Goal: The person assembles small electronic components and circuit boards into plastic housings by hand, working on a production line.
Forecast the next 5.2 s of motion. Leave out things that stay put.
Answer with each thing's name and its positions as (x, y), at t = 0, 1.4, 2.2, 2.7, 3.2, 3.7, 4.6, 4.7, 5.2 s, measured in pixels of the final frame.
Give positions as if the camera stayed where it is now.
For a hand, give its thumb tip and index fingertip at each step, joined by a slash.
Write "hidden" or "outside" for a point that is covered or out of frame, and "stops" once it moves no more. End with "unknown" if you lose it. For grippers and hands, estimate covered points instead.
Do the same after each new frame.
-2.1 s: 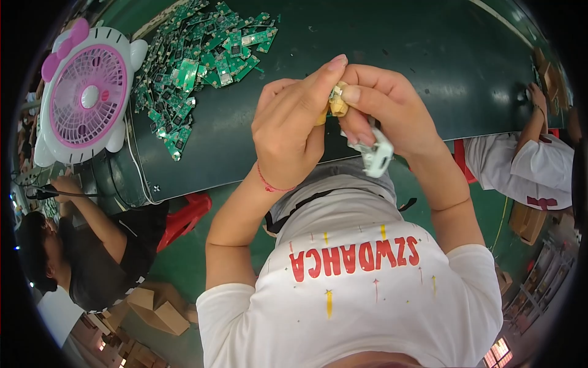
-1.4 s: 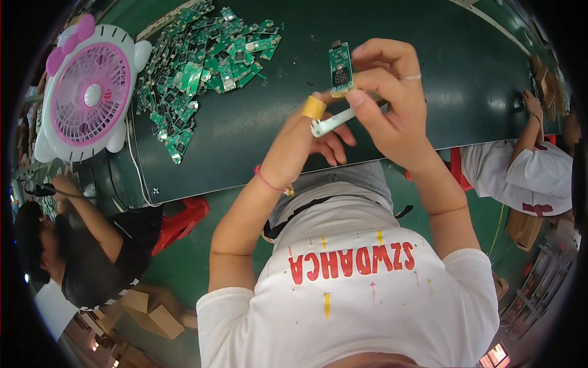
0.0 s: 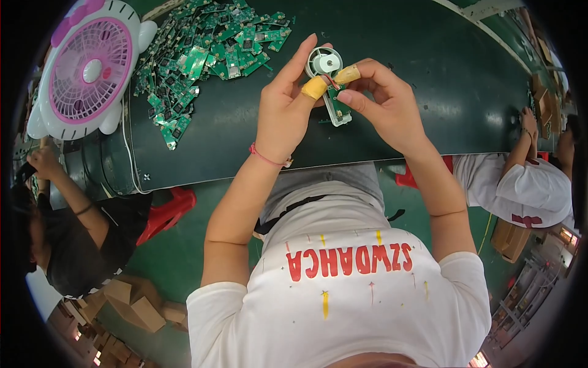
white plastic mini fan housing: (331, 85) outside outside outside stops
small green circuit board: (338, 103) hidden outside outside stops
left hand: (326, 79)/(313, 36) (331, 57)/(294, 17) (346, 86)/(361, 78) (336, 78)/(351, 75) (335, 88)/(349, 84) (340, 99)/(357, 92) (339, 98)/(354, 93) (333, 96)/(347, 90) (346, 102)/(357, 96)
right hand: (339, 98)/(338, 75) (322, 72)/(321, 80) outside outside (333, 28)/(332, 32) (334, 32)/(334, 33) (332, 33)/(334, 35) (322, 30)/(322, 31) (337, 35)/(336, 37)

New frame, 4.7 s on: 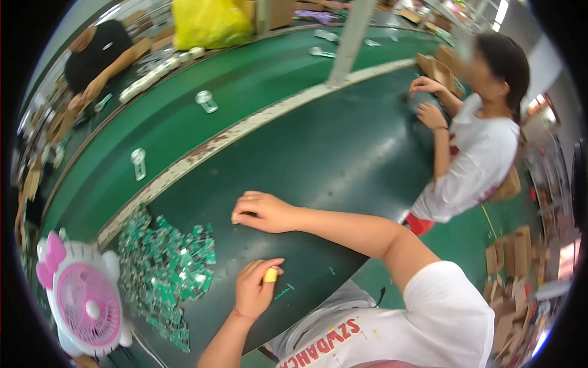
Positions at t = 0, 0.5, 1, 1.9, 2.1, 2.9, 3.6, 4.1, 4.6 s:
left hand: (277, 271)/(284, 261) (288, 268)/(293, 259) (288, 267)/(293, 257) (287, 265)/(294, 256) (287, 265)/(295, 256) (289, 266)/(293, 258) (286, 270)/(292, 259) (279, 272)/(287, 263) (277, 271)/(285, 262)
right hand: (240, 220)/(241, 218) (253, 216)/(253, 216) stops

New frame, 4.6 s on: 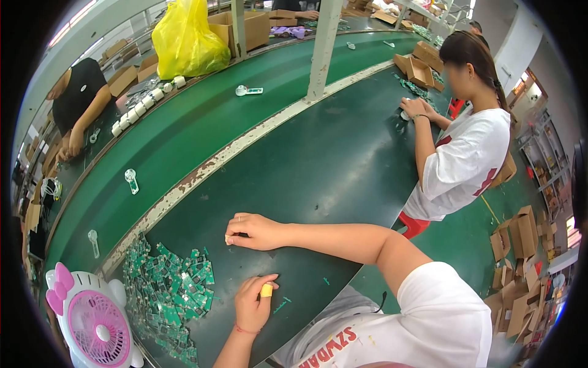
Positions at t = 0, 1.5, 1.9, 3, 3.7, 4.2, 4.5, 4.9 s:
left hand: (268, 287)/(274, 277) (276, 285)/(279, 274) (282, 274)/(284, 268) (271, 270)/(263, 255) (287, 287)/(278, 266) (290, 289)/(273, 264) (269, 281)/(228, 255) (263, 282)/(239, 258)
right hand: (231, 244)/(233, 242) (234, 239)/(233, 238) (241, 225)/(244, 227) (242, 241)/(237, 241) (271, 302)/(241, 297) (272, 305)/(235, 295) (247, 270)/(222, 236) (243, 270)/(223, 244)

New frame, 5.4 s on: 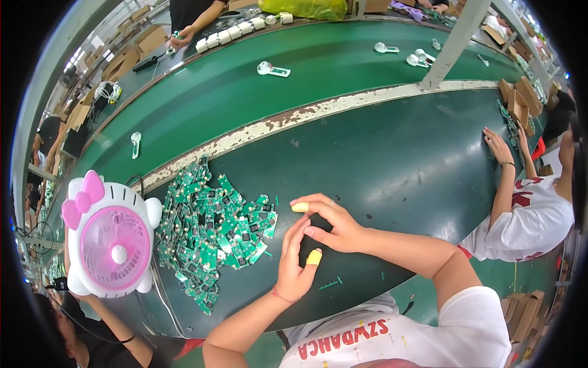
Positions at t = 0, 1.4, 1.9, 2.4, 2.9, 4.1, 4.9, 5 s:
right hand: (307, 231)/(296, 208) (305, 230)/(295, 218) (308, 224)/(298, 215) (350, 54)/(352, 48) (314, 171)/(304, 161) (308, 211)/(299, 207) stops

